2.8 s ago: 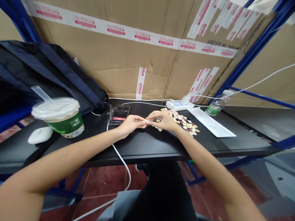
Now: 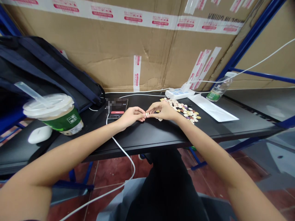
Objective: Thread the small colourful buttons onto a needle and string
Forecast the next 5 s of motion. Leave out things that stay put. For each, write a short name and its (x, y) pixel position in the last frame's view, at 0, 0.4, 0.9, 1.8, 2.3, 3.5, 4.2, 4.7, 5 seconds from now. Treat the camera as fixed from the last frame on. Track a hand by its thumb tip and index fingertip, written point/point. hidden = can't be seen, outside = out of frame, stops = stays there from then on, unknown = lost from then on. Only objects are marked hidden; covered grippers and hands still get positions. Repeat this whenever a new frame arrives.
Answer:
left hand: (148, 115)/(146, 114) (149, 115)/(146, 115) (149, 115)/(146, 114) (146, 116)/(146, 115) (148, 116)/(146, 114) (147, 116)/(146, 114) (147, 114)/(145, 114) (143, 116)/(145, 116) (142, 117)/(147, 116)
right hand: (148, 119)/(146, 114) (148, 119)/(147, 114) (148, 121)/(147, 116) (147, 120)/(147, 115) (147, 119)/(147, 115) (147, 118)/(146, 115) (155, 102)/(155, 102) (166, 108)/(168, 109) (167, 112)/(168, 112)

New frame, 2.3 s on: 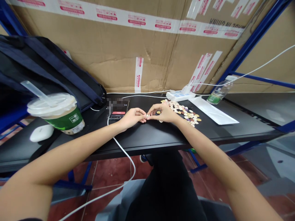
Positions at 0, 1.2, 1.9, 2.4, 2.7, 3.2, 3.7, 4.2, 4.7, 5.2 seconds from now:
thin needle with thread: hidden hidden hidden hidden (164, 110) (160, 97) (157, 100) (149, 111) (147, 114) (148, 115)
right hand: (148, 120)/(148, 116) (148, 120)/(147, 116) (156, 103)/(156, 103) (167, 109)/(169, 111) (168, 113)/(168, 113) (164, 101)/(164, 101) (161, 102)/(160, 102) (154, 110)/(151, 110) (152, 113)/(148, 114) (151, 115)/(149, 115)

